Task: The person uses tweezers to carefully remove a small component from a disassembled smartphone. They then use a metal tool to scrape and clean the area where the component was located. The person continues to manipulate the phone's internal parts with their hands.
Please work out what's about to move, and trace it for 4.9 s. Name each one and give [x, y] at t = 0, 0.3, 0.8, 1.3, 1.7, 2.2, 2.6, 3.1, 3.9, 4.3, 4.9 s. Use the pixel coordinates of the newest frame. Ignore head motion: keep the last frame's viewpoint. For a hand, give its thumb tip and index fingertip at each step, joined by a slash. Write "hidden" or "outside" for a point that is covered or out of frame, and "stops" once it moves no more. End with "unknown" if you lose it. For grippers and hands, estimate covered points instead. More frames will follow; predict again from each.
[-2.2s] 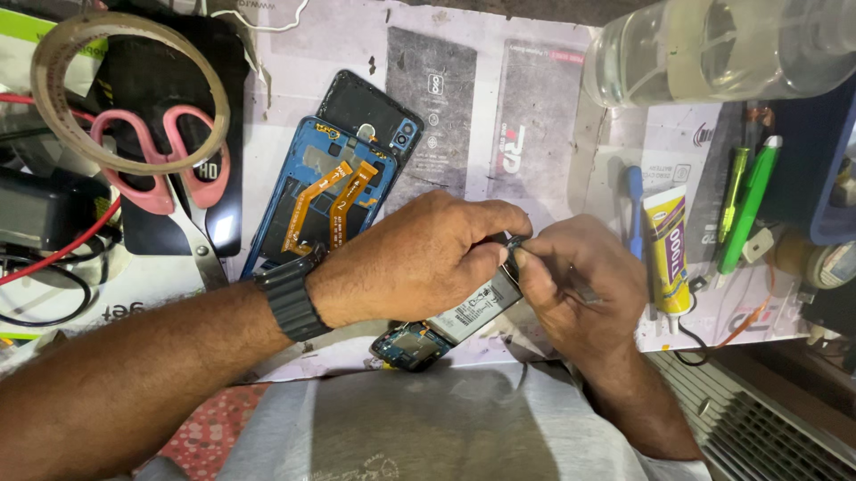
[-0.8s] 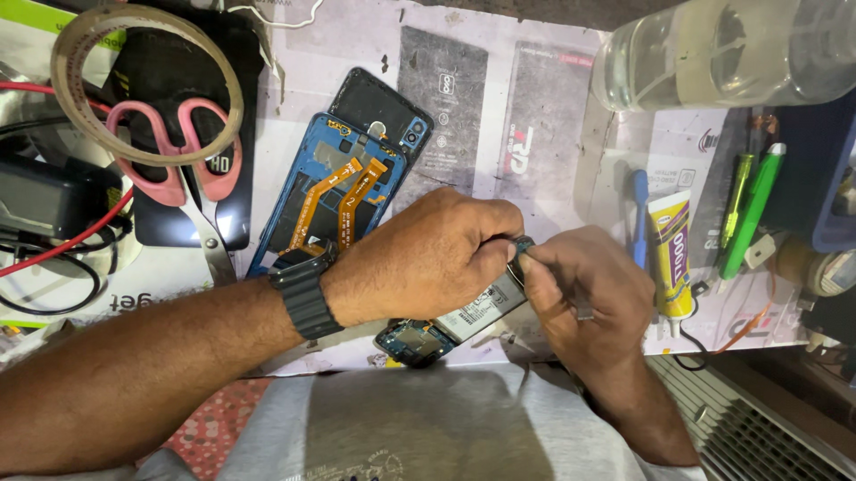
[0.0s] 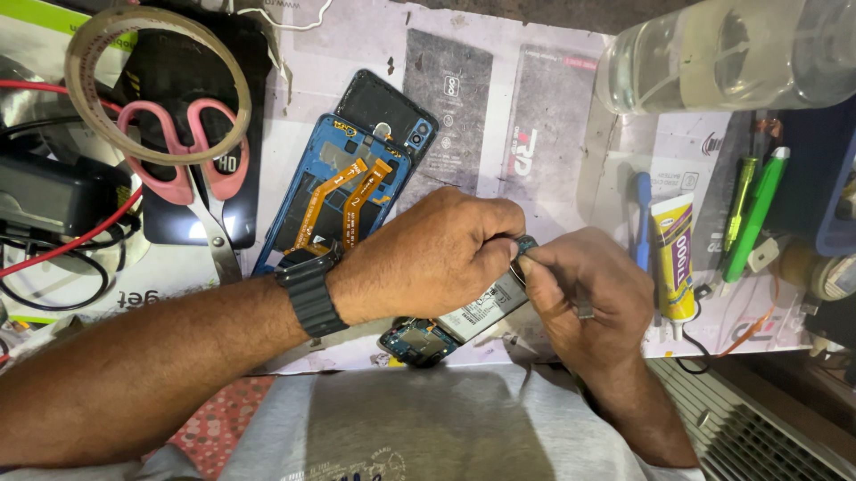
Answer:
metal tweezers: [578, 302] [579, 300] [575, 301] [577, 306] [567, 297] [600, 238] [599, 249] [598, 253] [599, 247] [596, 249] [608, 243]
right hand: [525, 264]/[538, 254] [526, 263]/[537, 254] [525, 268]/[533, 256] [526, 270]/[533, 259] [536, 270]/[545, 254] [528, 254]/[533, 233] [526, 254]/[531, 235] [525, 256]/[531, 237] [524, 259]/[532, 236] [519, 255]/[532, 239] [538, 266]/[540, 238]

